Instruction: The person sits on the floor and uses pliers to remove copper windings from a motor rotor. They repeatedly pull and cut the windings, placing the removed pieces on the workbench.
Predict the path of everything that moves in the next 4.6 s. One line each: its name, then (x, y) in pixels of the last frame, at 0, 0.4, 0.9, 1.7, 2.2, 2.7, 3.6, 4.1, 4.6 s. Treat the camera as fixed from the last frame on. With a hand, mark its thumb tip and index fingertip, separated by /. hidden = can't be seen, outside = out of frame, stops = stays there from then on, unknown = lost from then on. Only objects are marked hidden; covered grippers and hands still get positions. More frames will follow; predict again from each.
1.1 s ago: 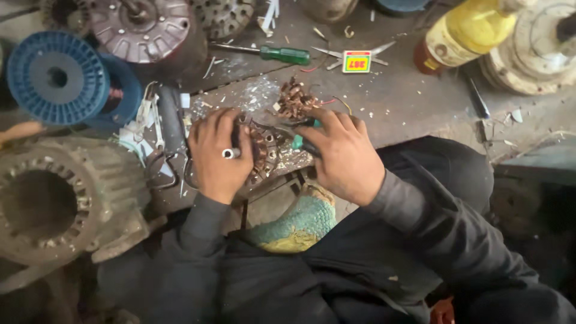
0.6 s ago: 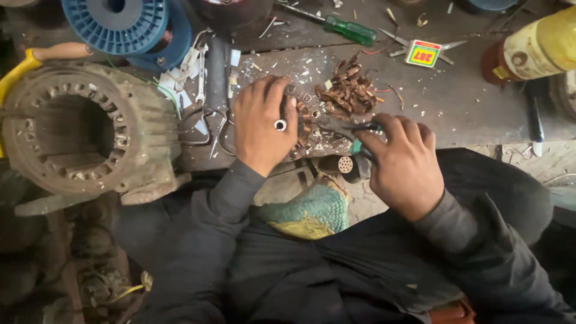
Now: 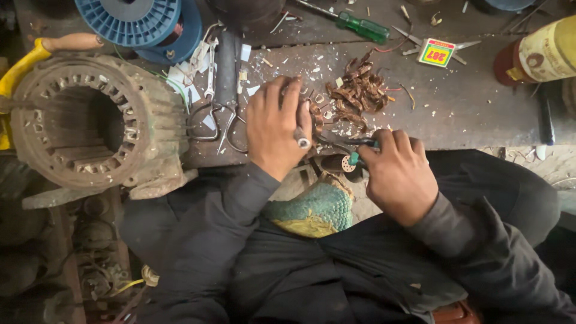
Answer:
green-handled pliers: (353, 148) (355, 155) (354, 153) (343, 163) (350, 161) (345, 163) (343, 164) (331, 165) (396, 170)
motor rotor with copper windings and shaft: (295, 124) (297, 120) (298, 119) (303, 124) (309, 125) (294, 122) (306, 124) (307, 123) (308, 112)
left hand: (303, 103)/(295, 78) (304, 103)/(299, 82) (308, 105)/(301, 84) (310, 112)/(303, 91) (313, 108)/(306, 89) (302, 103)/(299, 83) (318, 115)/(312, 90) (317, 114)/(323, 85) (337, 115)/(329, 74)
right hand: (376, 172)/(365, 151) (370, 168)/(362, 150) (372, 167)/(369, 154) (349, 183)/(363, 154) (345, 167)/(352, 158) (356, 184)/(360, 168) (334, 167)/(356, 160) (315, 175)/(320, 171) (379, 186)/(404, 166)

